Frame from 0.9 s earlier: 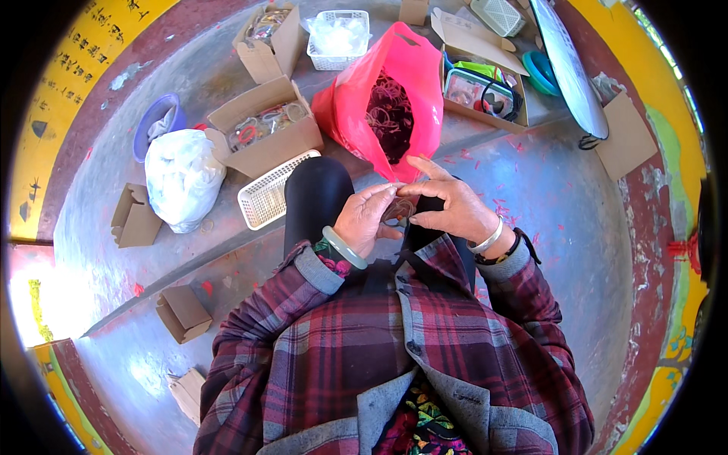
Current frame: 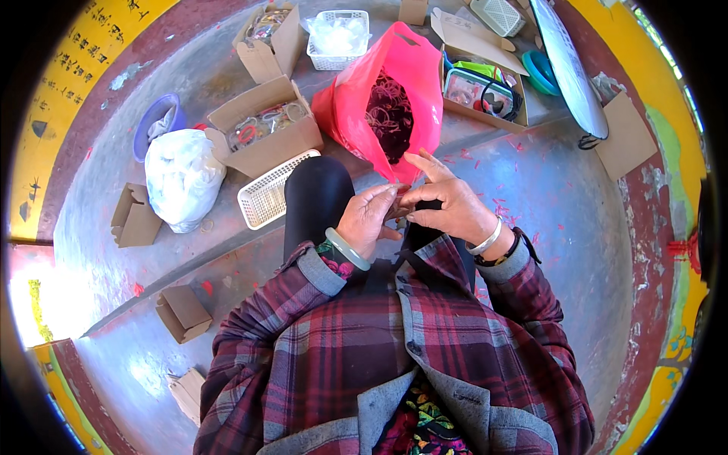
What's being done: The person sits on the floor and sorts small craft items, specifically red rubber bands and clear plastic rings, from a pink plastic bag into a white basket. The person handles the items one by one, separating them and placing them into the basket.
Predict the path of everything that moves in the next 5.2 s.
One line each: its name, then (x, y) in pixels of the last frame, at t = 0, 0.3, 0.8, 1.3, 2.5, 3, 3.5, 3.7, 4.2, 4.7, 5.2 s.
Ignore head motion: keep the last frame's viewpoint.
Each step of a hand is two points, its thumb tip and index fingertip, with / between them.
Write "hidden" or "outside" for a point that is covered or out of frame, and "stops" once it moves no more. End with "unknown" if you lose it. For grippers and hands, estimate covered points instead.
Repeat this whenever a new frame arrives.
red peel-off strip: hidden hidden hidden hidden (400, 184) (404, 188) (404, 186) (399, 190) (409, 193) (419, 196) hidden
left hand: (391, 190)/(405, 188) (393, 190)/(408, 190) (394, 192)/(411, 192) (394, 193)/(406, 191) (391, 193)/(404, 193) (394, 196)/(405, 195) (389, 194)/(399, 195) (394, 196)/(404, 199) (397, 207)/(404, 200) (400, 204)/(408, 203) (390, 198)/(401, 199)
right hand: (414, 219)/(403, 200) (415, 220)/(403, 201) (412, 222)/(402, 204) (406, 228)/(398, 218) (410, 193)/(416, 196) (417, 193)/(414, 195) (424, 184)/(423, 186) (413, 193)/(412, 185) (409, 208)/(411, 204) (427, 193)/(428, 193) (521, 227)/(521, 230)

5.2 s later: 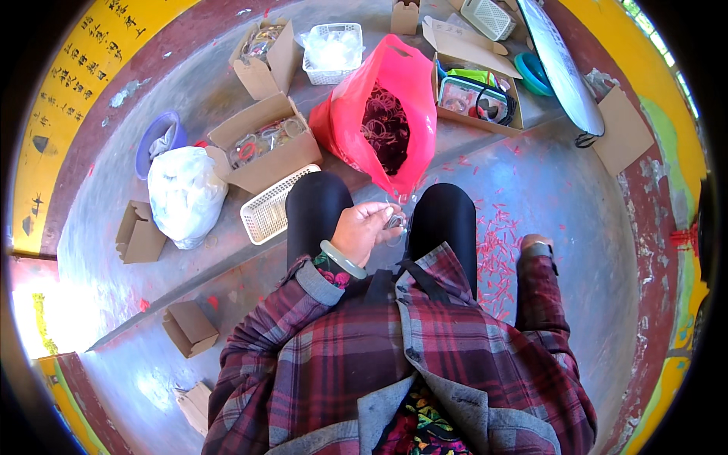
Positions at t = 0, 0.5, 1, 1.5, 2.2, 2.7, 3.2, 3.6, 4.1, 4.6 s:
small clear packet of rings: (396, 221) (402, 219) (411, 233) (412, 238) (411, 227) (407, 237) (317, 176) (248, 144) (240, 152) (240, 152)
empty clear bag with red strip: hidden hidden hidden hidden hidden hidden hidden (271, 184) (271, 184) (294, 192)
left hand: (387, 209)/(398, 210) (394, 210)/(404, 208) (397, 215)/(405, 212) (392, 213)/(406, 213) (402, 214)/(409, 211) (402, 226)/(407, 227) (308, 170)/(314, 167) (244, 133)/(249, 129) (223, 137)/(224, 135) (296, 211)/(290, 201)
right hand: (520, 230)/(520, 232) (429, 214)/(427, 205) (416, 216)/(414, 212) (425, 223)/(411, 220) (420, 217)/(421, 218) (420, 225)/(422, 224) (428, 198)/(422, 198) (415, 214)/(414, 213) (426, 201)/(424, 199) (426, 196)/(424, 193)

